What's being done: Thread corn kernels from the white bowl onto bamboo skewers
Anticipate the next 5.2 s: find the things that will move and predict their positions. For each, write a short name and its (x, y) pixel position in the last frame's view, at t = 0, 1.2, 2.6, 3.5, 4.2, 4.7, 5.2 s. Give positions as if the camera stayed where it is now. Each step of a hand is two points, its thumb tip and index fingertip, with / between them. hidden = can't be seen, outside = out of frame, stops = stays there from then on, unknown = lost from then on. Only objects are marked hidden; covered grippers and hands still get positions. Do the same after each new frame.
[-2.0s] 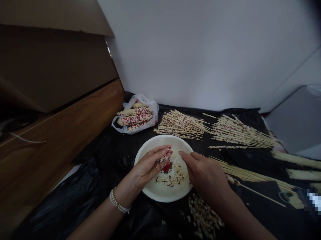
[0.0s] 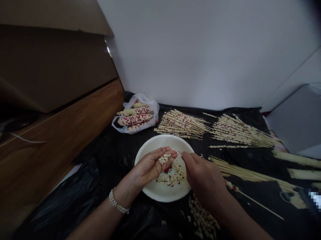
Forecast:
left hand: (168, 152)/(171, 149) (167, 151)/(170, 147) (174, 155)/(173, 156) (166, 150)/(168, 145) (167, 151)/(168, 147) (167, 150)/(167, 146) (167, 152)/(166, 146)

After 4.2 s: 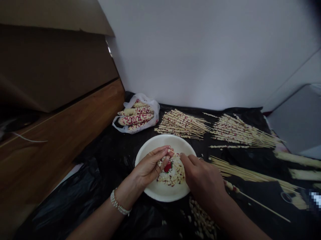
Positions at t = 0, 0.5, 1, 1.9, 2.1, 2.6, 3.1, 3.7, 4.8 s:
left hand: (168, 151)/(169, 147) (167, 150)/(167, 146) (167, 152)/(166, 146) (169, 152)/(170, 149) (167, 150)/(168, 147) (165, 152)/(166, 148) (169, 152)/(169, 149) (172, 153)/(174, 153) (169, 157)/(170, 149)

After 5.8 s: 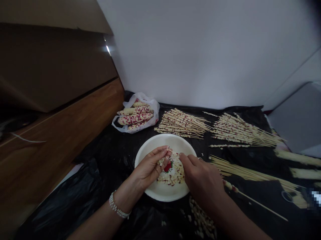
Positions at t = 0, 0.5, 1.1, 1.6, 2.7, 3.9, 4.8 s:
bamboo skewer threaded with corn kernels: (228, 185) (228, 186) (229, 186) (228, 190) (235, 178) (238, 182) (231, 182)
right hand: (188, 165)/(181, 161) (189, 166)/(181, 161) (189, 166)/(180, 158) (187, 166)/(179, 159) (190, 165)/(182, 156) (192, 161)/(185, 155) (188, 163)/(181, 157)

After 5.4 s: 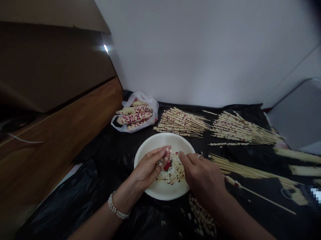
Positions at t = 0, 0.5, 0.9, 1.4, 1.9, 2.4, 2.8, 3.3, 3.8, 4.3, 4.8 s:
bamboo skewer threaded with corn kernels: (232, 181) (231, 182) (234, 179) (229, 182) (230, 178) (230, 178) (229, 178) (226, 179) (228, 180) (227, 185) (227, 185)

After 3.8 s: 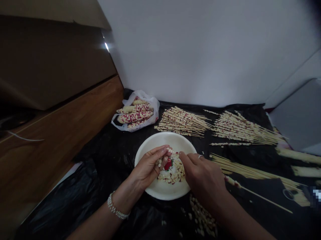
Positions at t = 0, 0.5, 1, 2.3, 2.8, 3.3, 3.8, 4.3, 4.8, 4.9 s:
bamboo skewer threaded with corn kernels: (230, 181) (230, 185) (229, 186) hidden (190, 200) (188, 193) (188, 181) (211, 166) (192, 122) (189, 121)
handful of corn kernels: (161, 162) (161, 165) (164, 163) (163, 159) (162, 156) (171, 161) (176, 162) (168, 161) hidden hidden
left hand: (167, 150)/(168, 146) (169, 151)/(170, 147) (169, 150)/(172, 148) (162, 145)/(166, 145) (161, 145)/(161, 146) (169, 149)/(170, 152) (171, 149)/(176, 152) (173, 156)/(174, 144) (177, 153)/(184, 152) (175, 152)/(181, 149)

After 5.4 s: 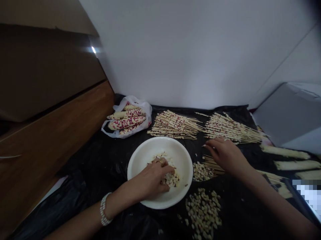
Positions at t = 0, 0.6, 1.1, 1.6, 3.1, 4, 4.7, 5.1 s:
bare bamboo skewer: hidden (239, 169) (243, 172) (237, 168) (233, 173) (236, 175) stops
handful of corn kernels: hidden (164, 170) (152, 165) hidden (157, 156) (159, 156) stops
left hand: (167, 187)/(177, 176) (167, 173)/(171, 175) (164, 166)/(167, 168) (178, 186)/(185, 184) (161, 146)/(164, 143) (165, 147)/(167, 144) stops
right hand: (207, 147)/(207, 149) (218, 166)/(217, 172) (188, 154)/(181, 152) (186, 149)/(180, 151) (183, 156)/(178, 157) (185, 155)/(179, 158) stops

